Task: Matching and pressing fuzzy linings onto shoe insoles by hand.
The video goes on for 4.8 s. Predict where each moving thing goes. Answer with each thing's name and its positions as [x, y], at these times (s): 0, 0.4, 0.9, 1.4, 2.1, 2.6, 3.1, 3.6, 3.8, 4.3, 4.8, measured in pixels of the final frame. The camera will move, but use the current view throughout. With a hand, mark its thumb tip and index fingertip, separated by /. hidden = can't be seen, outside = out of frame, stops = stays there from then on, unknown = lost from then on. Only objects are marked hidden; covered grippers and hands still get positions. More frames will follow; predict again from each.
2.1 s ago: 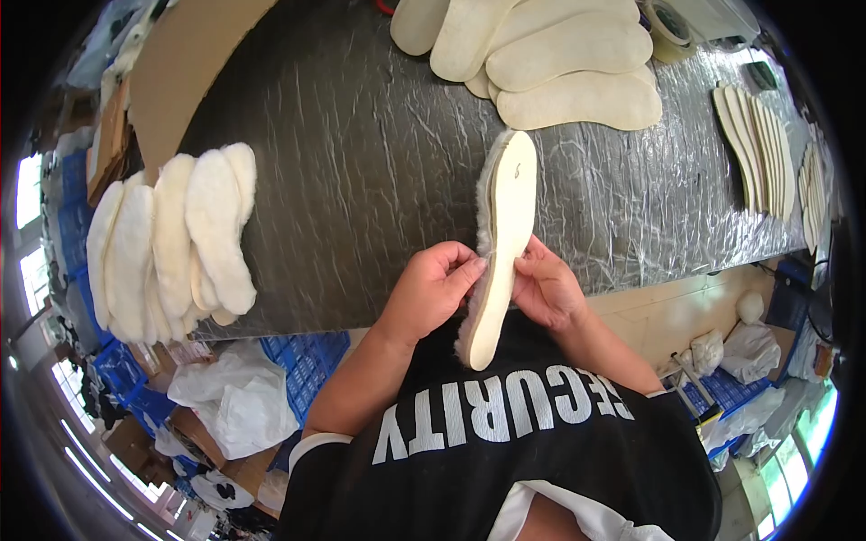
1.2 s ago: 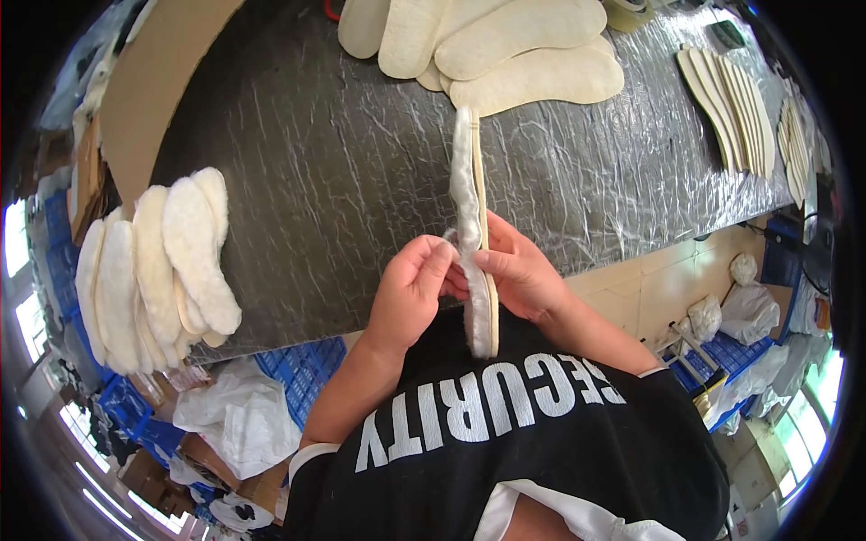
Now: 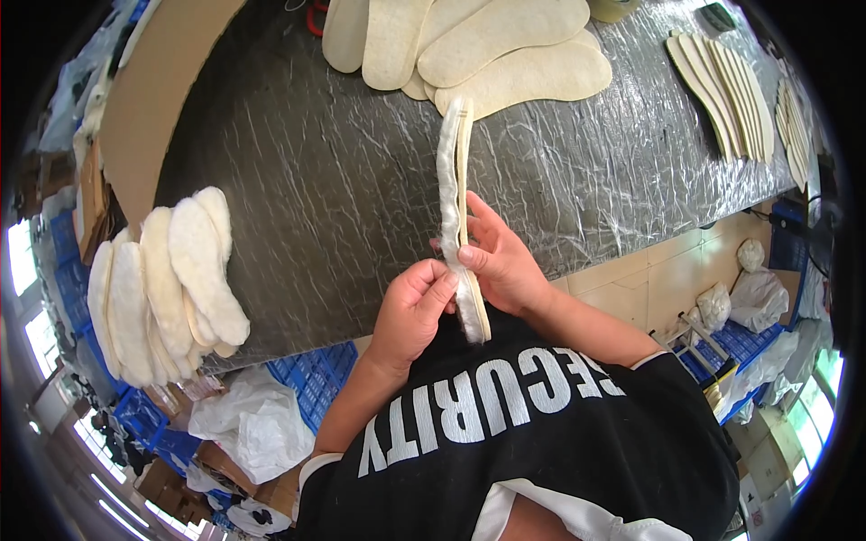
cream insole with fuzzy lining attached: [459, 220] [454, 214] [452, 229] [436, 267] [447, 259] [453, 281] [452, 252] [481, 248] [484, 250] [476, 261] [463, 266]
left hand: [449, 276]/[456, 292] [478, 292]/[440, 244] [418, 287]/[420, 262] [409, 295]/[414, 269] [439, 279]/[430, 267] [419, 272]/[434, 266] [435, 264]/[421, 222] [461, 254]/[456, 246] [468, 255]/[461, 249] [483, 273]/[473, 249] [449, 285]/[434, 244]
right hand: [461, 250]/[461, 196] [445, 266]/[472, 197] [478, 244]/[519, 181] [466, 273]/[454, 243] [476, 272]/[474, 244] [534, 310]/[469, 229] [507, 244]/[499, 231] [512, 261]/[515, 231] [511, 257]/[515, 236] [504, 260]/[505, 243] [500, 260]/[502, 248]

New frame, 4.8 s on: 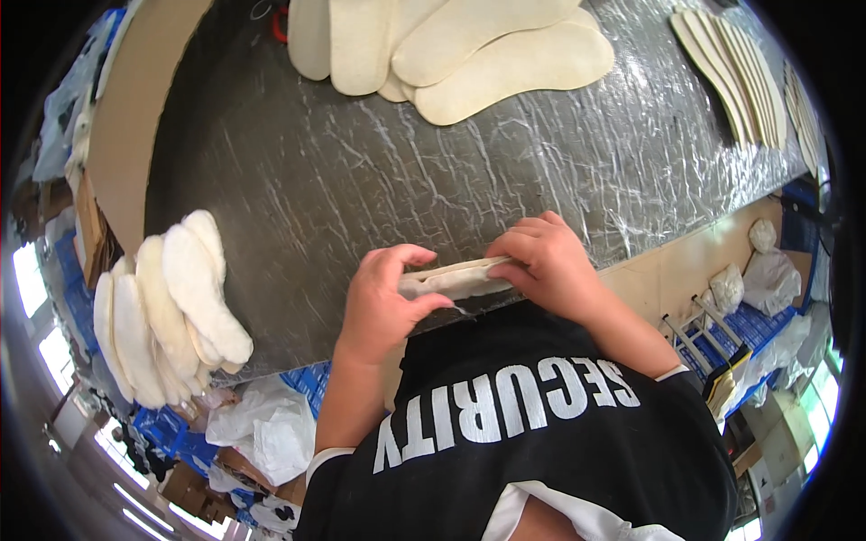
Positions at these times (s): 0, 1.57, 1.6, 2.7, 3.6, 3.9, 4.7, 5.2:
cream insole with fuzzy lining attached: [457, 279] [443, 286] [442, 286] [459, 247] [177, 307] stops
cream felt insole marked 6: hidden hidden hidden outside outside outside [520, 41] [468, 175]
white fuzzy lining: hidden hidden hidden hidden hidden hidden [155, 3] [319, 252]
left hand: [444, 300]/[425, 259] [412, 306]/[393, 281] [413, 304]/[395, 282] [438, 275]/[409, 230] [306, 101]/[293, 80] outside/[203, 2] [187, 66]/[186, 72] [309, 329]/[315, 323]
right hand: [496, 273]/[497, 259] [472, 296]/[470, 280] [471, 295]/[470, 280] [503, 238]/[513, 175] [361, 87]/[347, 56] [460, 54]/[465, 13] [532, 131]/[532, 95] [458, 262]/[442, 228]

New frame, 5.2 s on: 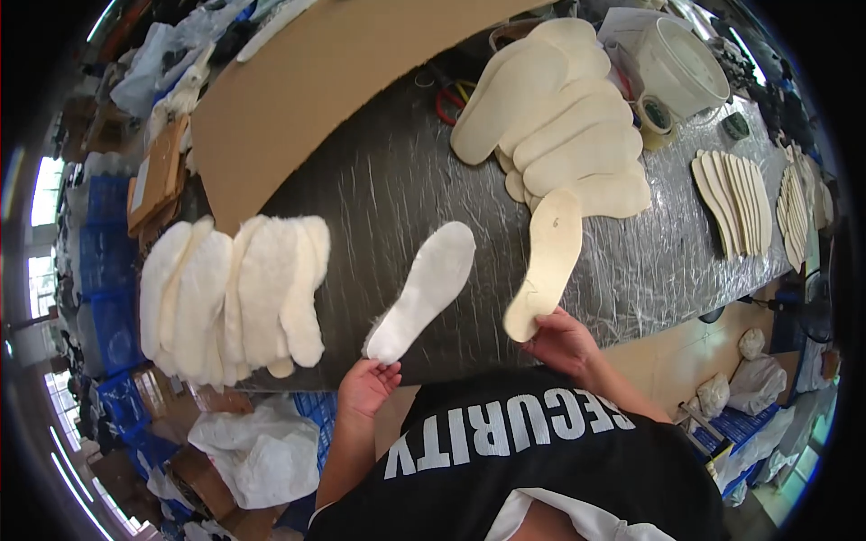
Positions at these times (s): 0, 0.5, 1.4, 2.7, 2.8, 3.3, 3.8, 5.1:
cream felt insole marked 6: [548, 264] [523, 286] [507, 298] [314, 362] [344, 353] [387, 331] [388, 328] [458, 303]
white fuzzy lining: [425, 292] [411, 304] [382, 328] [391, 327] [391, 327] [404, 283] [398, 281] [466, 255]
left hand: [373, 359]/[379, 356] [360, 376]/[366, 363] [355, 388]/[308, 375] [338, 425]/[301, 387] [357, 415]/[323, 388] [386, 383]/[366, 348] [392, 378]/[367, 344] [450, 349]/[438, 307]
right hand: [538, 319]/[527, 296] [506, 338]/[499, 317] [492, 347]/[484, 316] [406, 360]/[396, 337] [434, 306]/[427, 286] [440, 299]/[416, 287] [440, 298]/[415, 287] [512, 282]/[502, 281]

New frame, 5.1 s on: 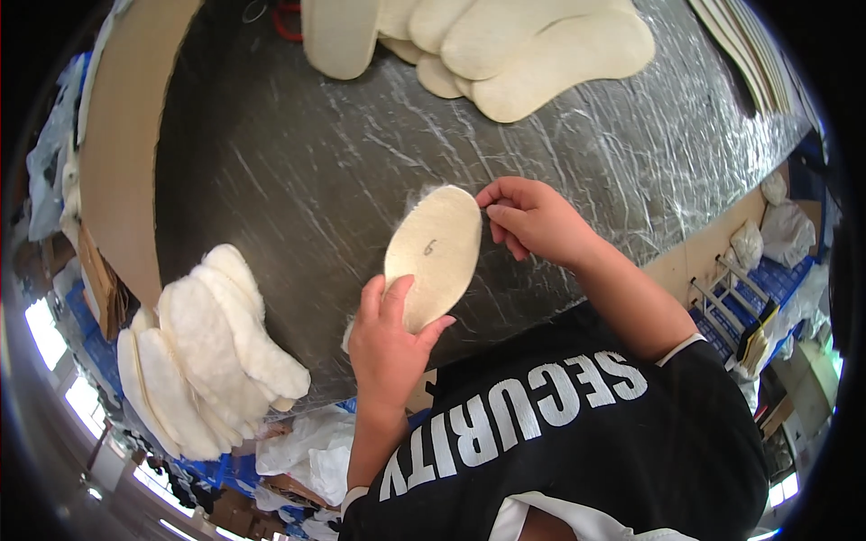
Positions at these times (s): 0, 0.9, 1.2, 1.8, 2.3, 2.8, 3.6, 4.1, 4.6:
cream felt insole marked 6: [429, 266] [427, 261] [433, 265] [450, 278] [456, 276] [453, 273] [451, 265] [466, 294] [442, 285]
white fuzzy lining: [409, 206] [424, 199] [388, 273] [415, 270] [419, 272] [426, 257] [399, 275] [419, 278] [406, 273]
left hand: [441, 325]/[405, 283] [436, 315]/[400, 273] [448, 322]/[413, 280] [401, 339]/[383, 319] [406, 340]/[392, 328] [392, 308]/[388, 310] [396, 309]/[389, 307] [384, 309]/[393, 303] [398, 309]/[379, 309]
right hand: [493, 212]/[480, 211] [472, 208]/[469, 179] [471, 196]/[468, 180] [506, 206]/[512, 201] [519, 197]/[524, 195] [528, 194]/[531, 190] [436, 280]/[414, 265] [481, 338]/[475, 318] [444, 315]/[445, 295]

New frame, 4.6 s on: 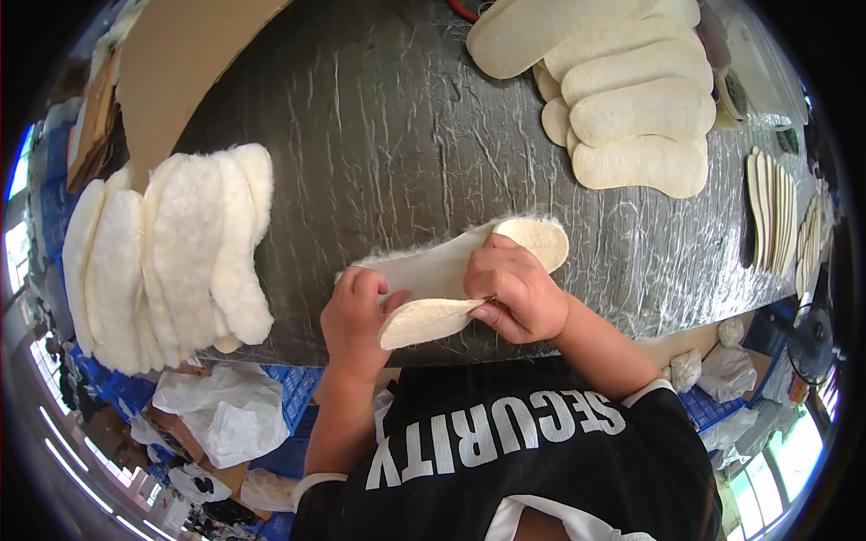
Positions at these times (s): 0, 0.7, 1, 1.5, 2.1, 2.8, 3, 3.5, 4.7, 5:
cream felt insole marked 6: [480, 289] [471, 277] [467, 258] [465, 249] [473, 241] [469, 244] [472, 245] [474, 247] stops
white fuzzy lining: [444, 265] [437, 250] [437, 250] [448, 219] [390, 224] [392, 229] [391, 228] [390, 230] [401, 244] [412, 253]
left hand: [403, 296]/[386, 288] [410, 313]/[403, 286] [383, 273]/[378, 260] [379, 253]/[376, 245] [357, 273]/[348, 247] [373, 240]/[375, 242] [377, 243]/[379, 245] [381, 249]/[384, 253] [412, 273]/[395, 246] [401, 278]/[387, 254]
right hand: [468, 317]/[481, 300] [477, 309]/[480, 216] [500, 308]/[487, 209] [497, 289]/[491, 208] [406, 252]/[411, 236] [421, 240]/[428, 233] [423, 239]/[430, 231] [422, 240]/[428, 231] [421, 270]/[427, 241] [434, 277]/[434, 241]

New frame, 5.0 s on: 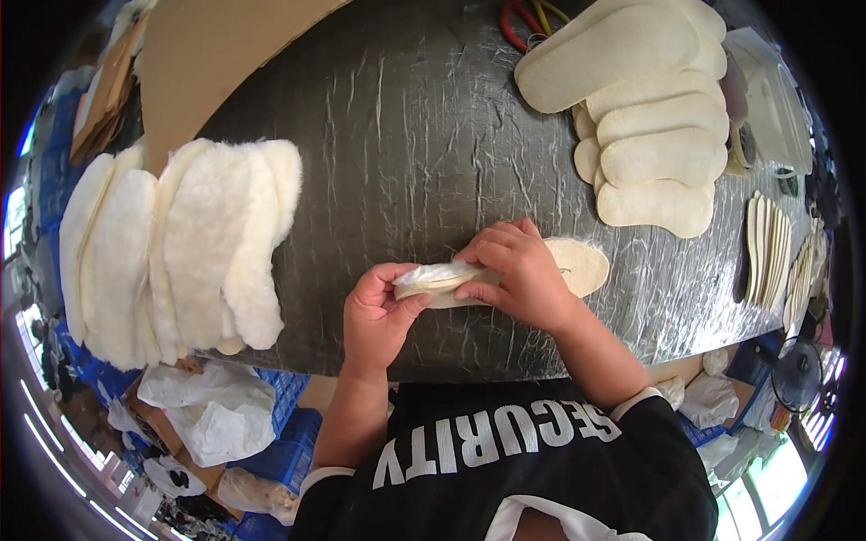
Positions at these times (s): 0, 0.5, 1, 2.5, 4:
cream felt insole marked 6: [498, 277] [489, 286] [491, 295] hidden hidden
white fuzzy lining: [447, 273] [455, 281] [456, 293] [520, 358] [214, 244]
left hand: [427, 296]/[415, 271] [427, 303]/[416, 288] [419, 313]/[407, 303] [476, 342]/[469, 332] [187, 77]/[172, 64]
right hand: [460, 298]/[464, 262] [470, 303]/[473, 268] [475, 306]/[478, 282] [502, 345]/[500, 330] [520, 242]/[523, 226]

